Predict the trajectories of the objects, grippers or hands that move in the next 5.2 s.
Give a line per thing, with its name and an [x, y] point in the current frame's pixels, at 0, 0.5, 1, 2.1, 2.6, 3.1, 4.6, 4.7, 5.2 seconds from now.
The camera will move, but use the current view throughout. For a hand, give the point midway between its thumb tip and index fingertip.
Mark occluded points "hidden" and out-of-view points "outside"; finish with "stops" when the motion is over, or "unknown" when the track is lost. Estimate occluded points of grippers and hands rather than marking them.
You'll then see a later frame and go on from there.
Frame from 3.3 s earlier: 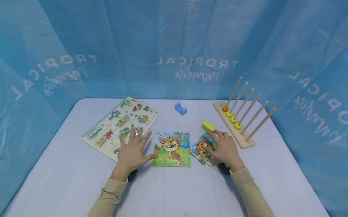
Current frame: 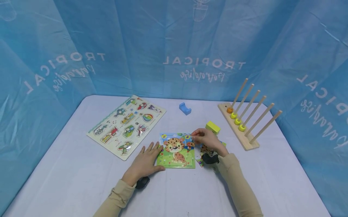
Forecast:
blue jigsaw piece with yellow logo and leopard ear: [189, 142] [175, 139] [171, 140] [167, 139] stops
jigsaw piece with spotted leopard forehead: [207, 143] [207, 143] [207, 143] [207, 143] [207, 143] [207, 143] [209, 147] [209, 146] [199, 140]
right hand: [188, 137] [174, 134] [170, 134] [164, 139] [161, 139] [169, 133] [204, 145] [204, 144] [195, 136]

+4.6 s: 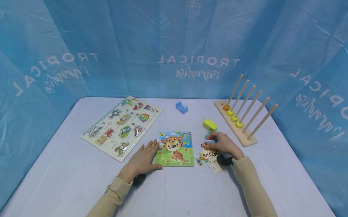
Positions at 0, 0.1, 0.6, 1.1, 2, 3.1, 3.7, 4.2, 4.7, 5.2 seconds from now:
jigsaw piece with spotted leopard forehead: [208, 145] [207, 144] [197, 138] [180, 135] [174, 138] stops
right hand: [202, 144] [202, 143] [193, 134] [175, 131] [169, 134] [167, 135] [173, 130] [198, 130] [208, 133] [205, 135]

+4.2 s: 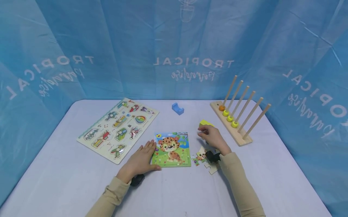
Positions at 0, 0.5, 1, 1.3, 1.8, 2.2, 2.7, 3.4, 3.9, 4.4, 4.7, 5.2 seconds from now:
blue jigsaw corner piece with green leaves: [208, 139] [208, 139] [207, 138] [207, 137] [205, 138] [195, 133] [184, 134] [183, 137] stops
right hand: [194, 131] [205, 134] [201, 136] [201, 137] [199, 132] [190, 128] [182, 129] [180, 134] stops

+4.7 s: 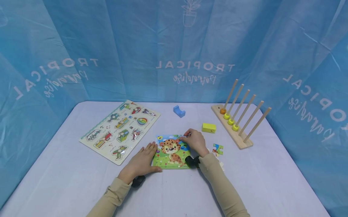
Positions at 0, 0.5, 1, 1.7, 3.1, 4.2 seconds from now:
blue and green jigsaw edge piece: [218, 149] [218, 149] [218, 149] [218, 149] [219, 151] [202, 147]
right hand: [179, 138] [179, 137] [181, 135] [204, 133] [212, 150] [199, 140]

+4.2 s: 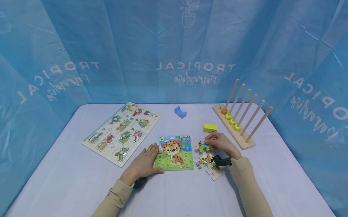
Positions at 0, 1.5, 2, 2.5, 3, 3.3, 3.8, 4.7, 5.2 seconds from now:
blue and green jigsaw edge piece: [204, 147] [187, 149] stops
right hand: [201, 140] [181, 147] [181, 148] [180, 150] [183, 150] [183, 148] [199, 143] [204, 157] [205, 152]

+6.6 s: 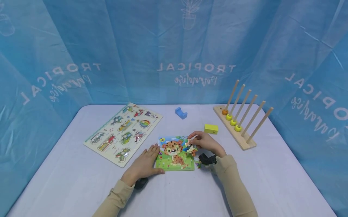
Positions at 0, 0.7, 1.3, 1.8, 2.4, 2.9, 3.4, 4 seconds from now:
jigsaw piece with leopard face: [190, 148] [176, 150] stops
right hand: [185, 140] [175, 144] [173, 146] [173, 147] [174, 148] [174, 147] [180, 141] [201, 151]

